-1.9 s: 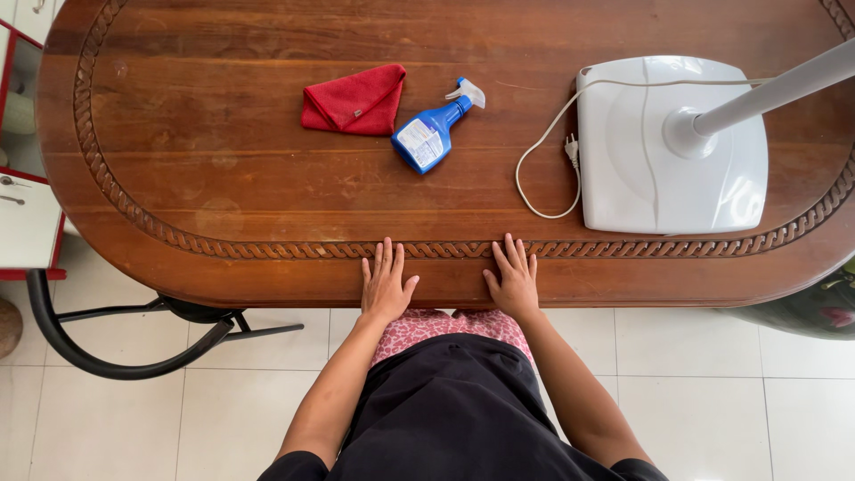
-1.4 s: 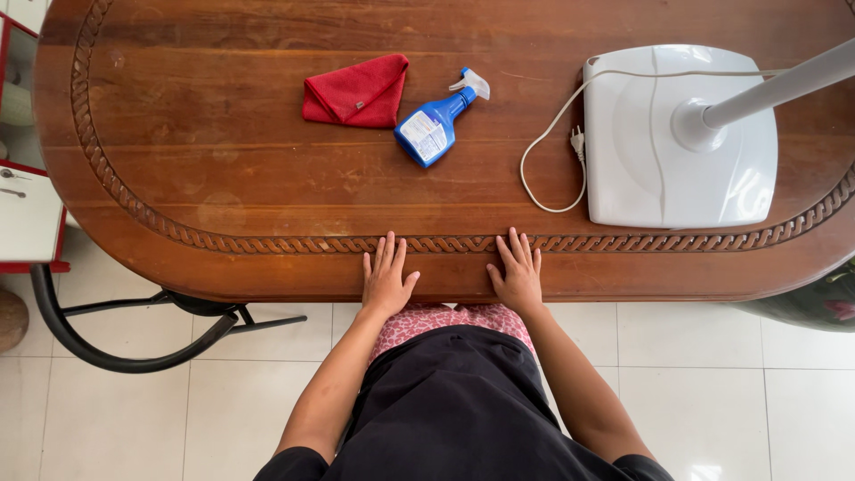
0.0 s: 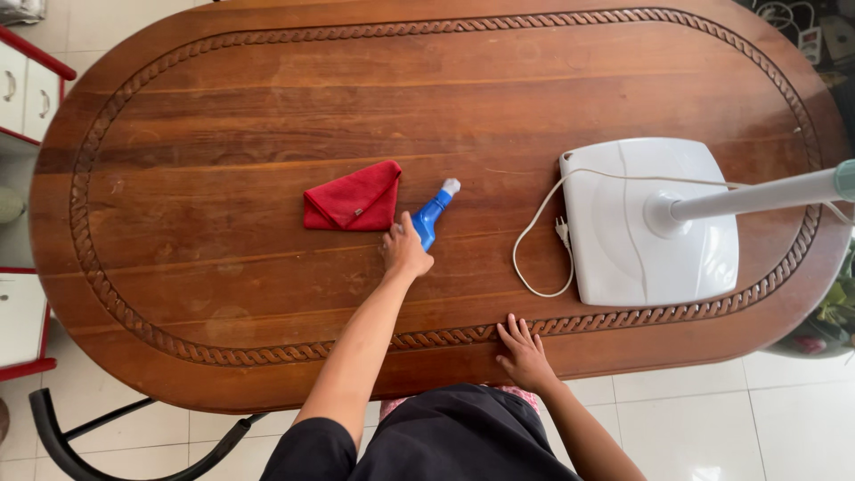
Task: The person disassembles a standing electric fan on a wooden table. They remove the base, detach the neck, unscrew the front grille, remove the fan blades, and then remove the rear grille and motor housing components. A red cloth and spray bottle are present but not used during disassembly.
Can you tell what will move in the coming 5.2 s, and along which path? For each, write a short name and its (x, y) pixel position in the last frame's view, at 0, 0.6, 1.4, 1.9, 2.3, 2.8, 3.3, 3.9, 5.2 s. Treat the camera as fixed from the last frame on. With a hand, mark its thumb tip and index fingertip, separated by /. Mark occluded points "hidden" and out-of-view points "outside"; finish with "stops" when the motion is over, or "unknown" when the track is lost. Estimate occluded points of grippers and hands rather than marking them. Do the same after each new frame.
blue spray bottle: (427, 218) (424, 345) (377, 366) (301, 360) (299, 355) (307, 344) (302, 339) (302, 350) (284, 354)
folded red cloth: (354, 199) (354, 199) (354, 199) (354, 199) (354, 199) (354, 199) (356, 200) (289, 275) (292, 285)
left hand: (423, 259)/(402, 213) (401, 376)/(423, 329) (389, 377)/(378, 335) (324, 358)/(291, 346) (326, 356)/(292, 339) (331, 351)/(305, 336) (327, 349)/(299, 338) (328, 358)/(302, 351) (621, 234)/(607, 211)
right hand: (500, 360)/(500, 324) (459, 306)/(455, 289) (404, 341)/(392, 305) (432, 350)/(429, 319) (438, 335)/(435, 309) (400, 259)/(389, 229) (376, 262)/(364, 225) (338, 322)/(320, 291) outside

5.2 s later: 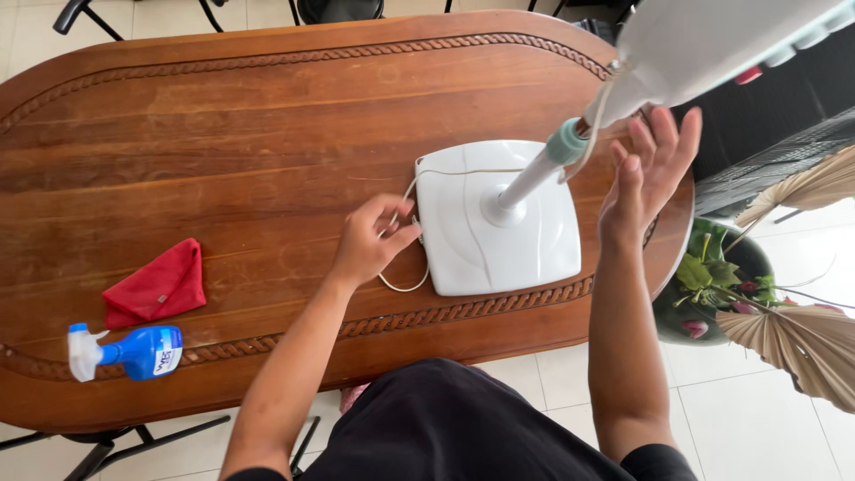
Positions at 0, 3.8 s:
fan head with control column: (728, 40) (280, 80)
white fan pole with teal collar: (545, 166) (414, 260)
right hand: (629, 156)/(695, 117) (317, 159)/(346, 78)

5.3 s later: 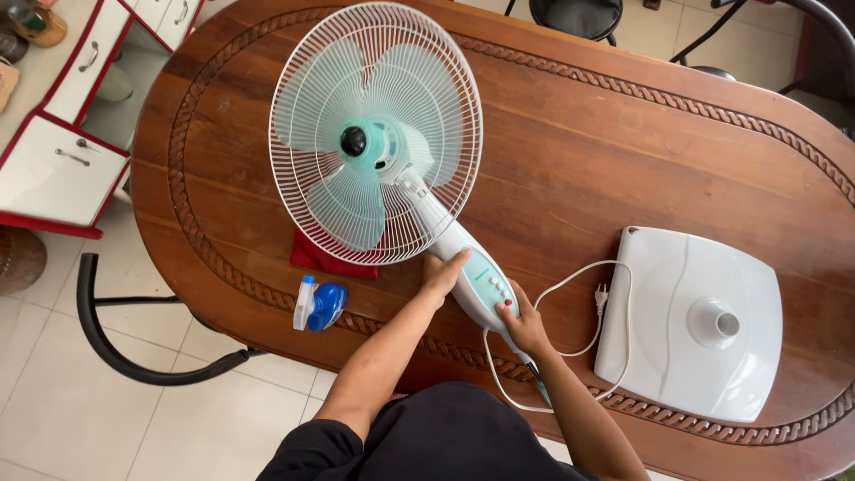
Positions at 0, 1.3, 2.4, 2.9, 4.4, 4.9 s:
fan head with control column: (401, 174) (390, 147) (411, 164) stops
white fan pole with teal collar: (545, 390) (552, 388) (562, 396) (562, 391) (620, 441) (620, 441)
white power cord with plug: (588, 334) (588, 334) (588, 334) (630, 426) (612, 393) (592, 378)
left hand: (468, 252)/(446, 241) (448, 224)/(424, 220) (544, 383)/(541, 382) (554, 382)/(558, 382) (522, 346)/(522, 306) (526, 329)/(531, 333)
right hand: (499, 304)/(509, 279) (542, 396)/(563, 368) outside/(617, 447) (602, 469)/(622, 423) (640, 317)/(629, 310) (633, 345)/(626, 329)

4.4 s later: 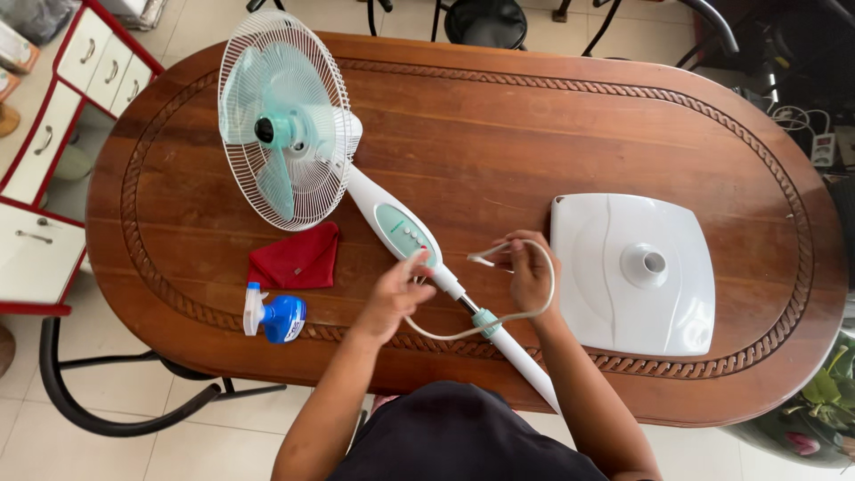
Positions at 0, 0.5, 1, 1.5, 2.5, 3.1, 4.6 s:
white fan pole with teal collar: (512, 350) (512, 350) (501, 348) (499, 344) (498, 340) (493, 340) (515, 349)
white power cord with plug: (492, 307) (473, 296) (370, 275) (384, 297) (384, 307) (356, 300) (356, 300)
left hand: (423, 288)/(425, 256) (425, 272)/(434, 277) (356, 254)/(343, 266) (355, 262)/(350, 224) (387, 266)/(372, 263) (403, 249)/(376, 232) (396, 211)/(401, 221)
right hand: (517, 241)/(510, 239) (512, 266)/(507, 255) (486, 366)/(501, 328) (500, 365)/(507, 335) (498, 365)/(504, 331) (475, 342)/(486, 312) (492, 344)/(495, 336)

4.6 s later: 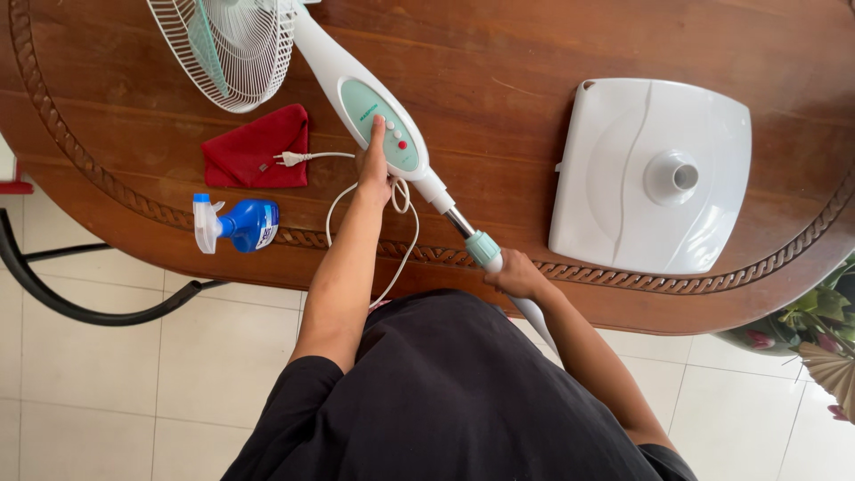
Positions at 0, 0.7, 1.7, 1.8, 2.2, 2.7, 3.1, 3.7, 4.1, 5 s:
fan head with control column: (281, 40) (259, 26) (262, 35) stops
white fan pole with teal collar: (510, 282) (540, 300) (556, 180) (546, 176) (494, 194) (447, 175) (471, 179) (505, 165) (517, 166) (550, 143)
white square fan base: (651, 176) (651, 176) (651, 176) (651, 176) (651, 176) (651, 176) (651, 176) (654, 170) (664, 173) (688, 166)
left hand: (375, 120)/(383, 127) (369, 141)/(372, 141) (461, 294)/(454, 251) (466, 311)/(463, 261) (439, 320)/(441, 280) (434, 280)/(424, 256) (476, 274)/(461, 254) (534, 254)/(513, 234) (537, 254)/(514, 231) (568, 226)/(545, 206)
right hand: (486, 279)/(490, 267) (519, 302)/(528, 291) (567, 180)/(564, 178) (570, 173)/(563, 173) (509, 207)/(504, 195) (562, 271)/(562, 267) (603, 268)/(591, 267) (593, 246)/(577, 246) (601, 249)/(583, 248) (611, 236)/(593, 235)

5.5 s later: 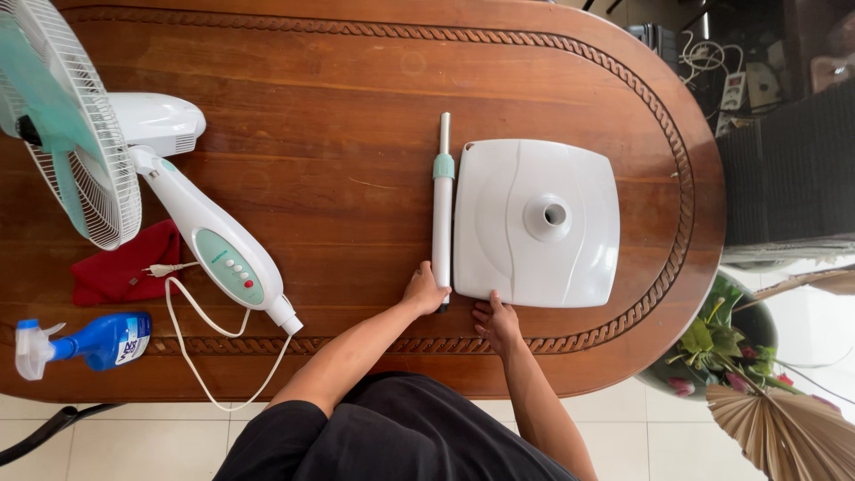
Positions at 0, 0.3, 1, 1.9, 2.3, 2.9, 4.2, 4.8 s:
fan head with control column: (118, 158) (118, 158) (118, 158) (117, 173) (115, 170) (138, 191) (175, 216) (173, 216)
white power cord with plug: (218, 337) (218, 337) (218, 337) (225, 333) (242, 327) (236, 294) (247, 327) (247, 327)
left hand: (448, 288)/(428, 262) (417, 312)/(412, 285) (229, 341)/(206, 327) (225, 353)/(221, 339) (233, 334)/(219, 313) (220, 295)/(219, 276) (189, 291)/(201, 283) (181, 313)/(186, 305)
right hand: (495, 292)/(490, 296) (498, 290)/(491, 294) (420, 288)/(440, 269) (297, 327)/(311, 305) (309, 319)/(320, 303) (333, 316)/(345, 299) (358, 366)/(376, 344) (381, 352)/(397, 330)

